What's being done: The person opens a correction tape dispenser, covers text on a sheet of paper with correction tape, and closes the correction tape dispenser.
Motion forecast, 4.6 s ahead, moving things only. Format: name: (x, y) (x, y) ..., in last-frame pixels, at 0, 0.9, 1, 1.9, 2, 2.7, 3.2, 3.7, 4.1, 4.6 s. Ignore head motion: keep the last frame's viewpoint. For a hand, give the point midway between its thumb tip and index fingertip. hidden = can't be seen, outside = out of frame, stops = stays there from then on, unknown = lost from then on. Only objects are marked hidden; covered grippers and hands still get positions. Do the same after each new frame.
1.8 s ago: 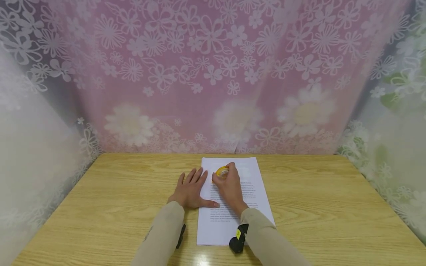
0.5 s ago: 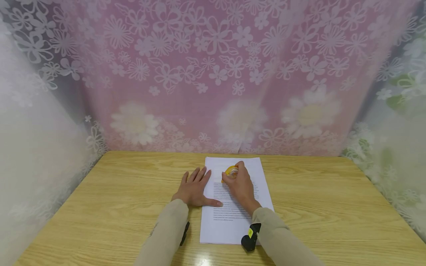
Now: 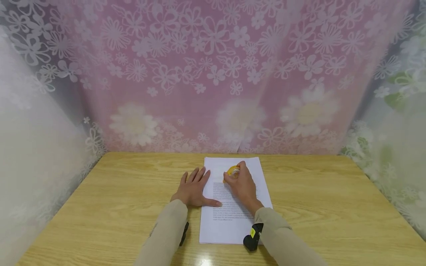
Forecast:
yellow correction tape dispenser: (234, 171) (238, 172) (239, 172) (244, 172) (244, 171) (251, 172) (252, 171) (255, 171) (259, 172) (262, 172)
right hand: (234, 170) (239, 171) (240, 171) (244, 171) (245, 171) (251, 171) (252, 171) (255, 171) (258, 171) (262, 171)

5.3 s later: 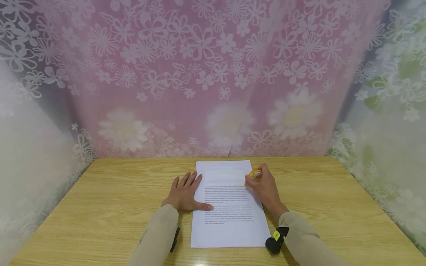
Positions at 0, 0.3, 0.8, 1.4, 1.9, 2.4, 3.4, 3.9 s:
yellow correction tape dispenser: (256, 174) (257, 174) (261, 175) (223, 175) (217, 176) stops
right hand: (255, 174) (256, 174) (262, 171) (223, 173) (218, 174) stops

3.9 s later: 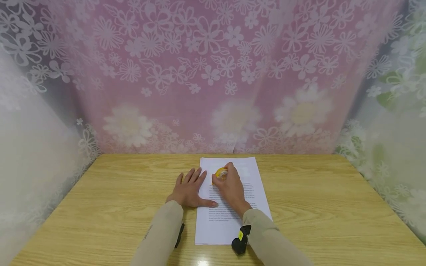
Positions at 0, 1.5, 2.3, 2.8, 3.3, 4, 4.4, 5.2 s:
yellow correction tape dispenser: (221, 173) (230, 173) (236, 174) (238, 174) (241, 174) (245, 173) (245, 174) (249, 174)
right hand: (222, 172) (231, 173) (236, 174) (238, 174) (242, 174) (244, 174) (245, 174) (249, 174)

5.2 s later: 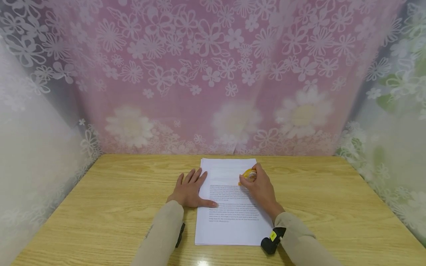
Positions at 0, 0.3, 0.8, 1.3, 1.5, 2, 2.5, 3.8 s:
yellow correction tape dispenser: (250, 174) (252, 174) (256, 174) (258, 174) (260, 175) (262, 175) (263, 175) (232, 173)
right hand: (249, 174) (252, 174) (255, 175) (257, 175) (259, 175) (260, 175) (262, 176) (234, 168)

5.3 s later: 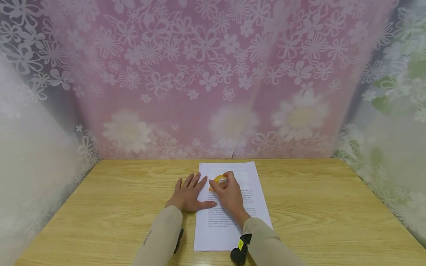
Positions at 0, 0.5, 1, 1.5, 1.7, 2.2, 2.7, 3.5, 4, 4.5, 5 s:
yellow correction tape dispenser: (220, 181) (219, 181) (220, 180) (221, 180) (222, 180) (225, 179) (228, 179) (231, 178) (233, 179) (238, 180) (242, 179)
right hand: (220, 178) (219, 179) (220, 179) (222, 179) (223, 179) (226, 179) (229, 179) (231, 179) (234, 179) (238, 179) (241, 179)

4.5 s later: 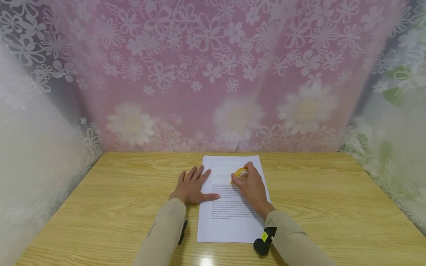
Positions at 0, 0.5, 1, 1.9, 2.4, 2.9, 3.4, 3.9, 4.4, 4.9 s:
yellow correction tape dispenser: (242, 174) (245, 173) (248, 173) (254, 173) (257, 173) (261, 173) (264, 174) (266, 174) (267, 174) (273, 174)
right hand: (241, 173) (245, 173) (248, 173) (254, 173) (257, 173) (260, 173) (263, 173) (265, 173) (266, 173) (274, 170)

